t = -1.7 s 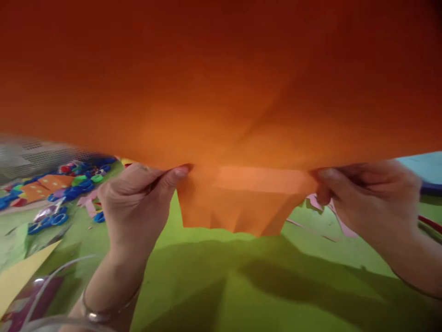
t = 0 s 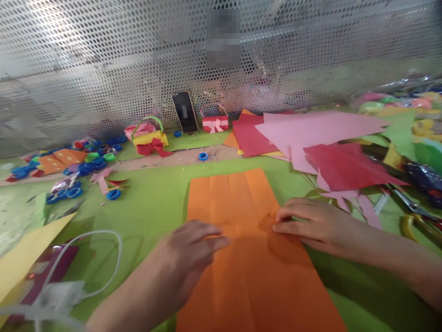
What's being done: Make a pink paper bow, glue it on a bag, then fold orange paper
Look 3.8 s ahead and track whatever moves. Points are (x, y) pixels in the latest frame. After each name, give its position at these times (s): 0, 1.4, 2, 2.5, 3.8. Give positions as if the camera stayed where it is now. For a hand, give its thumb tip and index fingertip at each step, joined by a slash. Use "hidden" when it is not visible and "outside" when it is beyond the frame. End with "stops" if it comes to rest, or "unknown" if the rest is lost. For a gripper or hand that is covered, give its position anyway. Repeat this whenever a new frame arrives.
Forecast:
creased orange paper sheet: (242, 247) (262, 258) (264, 270) (268, 275) (271, 278)
left hand: (203, 251)/(231, 245) (262, 248)/(264, 231) (263, 256)/(275, 242) (265, 254)/(268, 247) (271, 265)/(280, 257)
right hand: (293, 225)/(274, 232) (285, 215)/(277, 208) (290, 214)/(276, 209) (289, 212)/(278, 223) (295, 221)/(262, 208)

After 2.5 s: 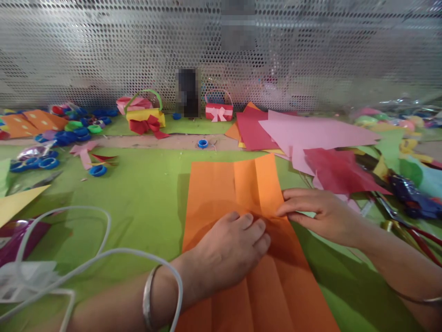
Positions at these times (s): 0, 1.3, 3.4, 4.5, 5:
creased orange paper sheet: (260, 266) (263, 268) (261, 242) (258, 236) (257, 237)
left hand: (258, 246)/(261, 239) (264, 256)/(272, 249) (229, 196)/(226, 187) (215, 179)/(201, 165) (247, 175)/(250, 115)
right hand: (287, 206)/(274, 216) (292, 216)/(262, 200) (283, 211)/(281, 211) (281, 203)/(275, 203) (282, 203)/(279, 208)

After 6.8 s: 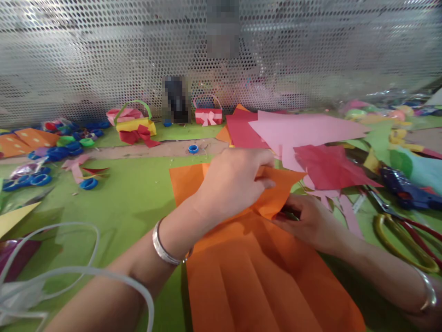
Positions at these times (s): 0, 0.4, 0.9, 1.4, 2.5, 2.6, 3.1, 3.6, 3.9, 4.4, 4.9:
creased orange paper sheet: (245, 249) (253, 254) (258, 259) (259, 260) (261, 261) (261, 261) (262, 261) (264, 265) (265, 264) (265, 262) (256, 247)
left hand: (268, 178)/(264, 178) (267, 175)/(276, 171) (265, 223)/(258, 217) (261, 217)/(260, 218) (263, 220)/(260, 222) (265, 222)/(262, 224) (267, 221)/(264, 222) (260, 219)/(264, 220) (262, 217)/(262, 221) (259, 213)/(260, 217) (256, 192)/(257, 174)
right hand: (272, 215)/(269, 217) (272, 214)/(283, 221) (276, 212)/(272, 221) (275, 204)/(271, 211) (277, 209)/(276, 216) (281, 212)/(276, 215) (287, 214)/(274, 211) (281, 229)/(268, 215) (276, 216)/(273, 212) (276, 211)/(281, 210) unknown

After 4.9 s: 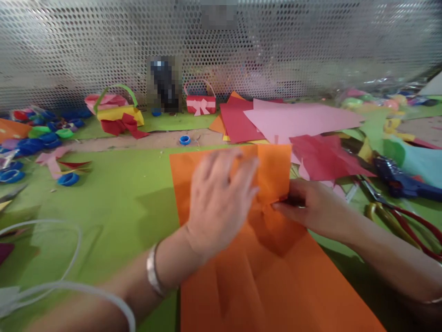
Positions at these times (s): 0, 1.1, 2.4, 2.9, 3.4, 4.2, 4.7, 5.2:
creased orange paper sheet: (250, 242) (249, 234) (253, 238) (258, 244) (284, 270) (267, 243) (277, 248) (276, 247)
left hand: (250, 185)/(251, 166) (198, 175)/(186, 176) (238, 158)/(249, 164) (245, 162)/(251, 172) (263, 281)/(270, 268) (249, 217)/(261, 197) (258, 211)/(275, 204) (267, 213)/(281, 199)

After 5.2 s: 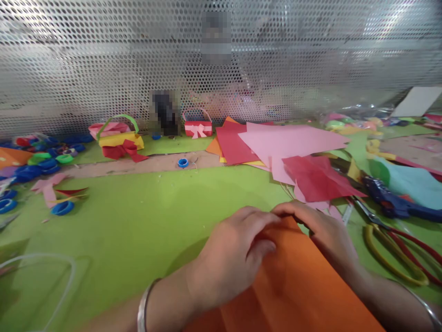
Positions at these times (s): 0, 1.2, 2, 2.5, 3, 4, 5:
creased orange paper sheet: (280, 281) (267, 281) (264, 286) (260, 288) (257, 288) stops
left hand: (267, 242)/(280, 226) (261, 222)/(270, 219) (256, 226)/(267, 227) (257, 226)/(265, 228) (257, 230)/(266, 228) (256, 230)/(262, 227) (259, 229)/(267, 232)
right hand: (285, 228)/(270, 218) (278, 226)/(276, 229) (280, 223)/(272, 233) (277, 225)/(267, 233) (275, 229)/(271, 228) (279, 230)/(267, 229) (270, 230)/(259, 229)

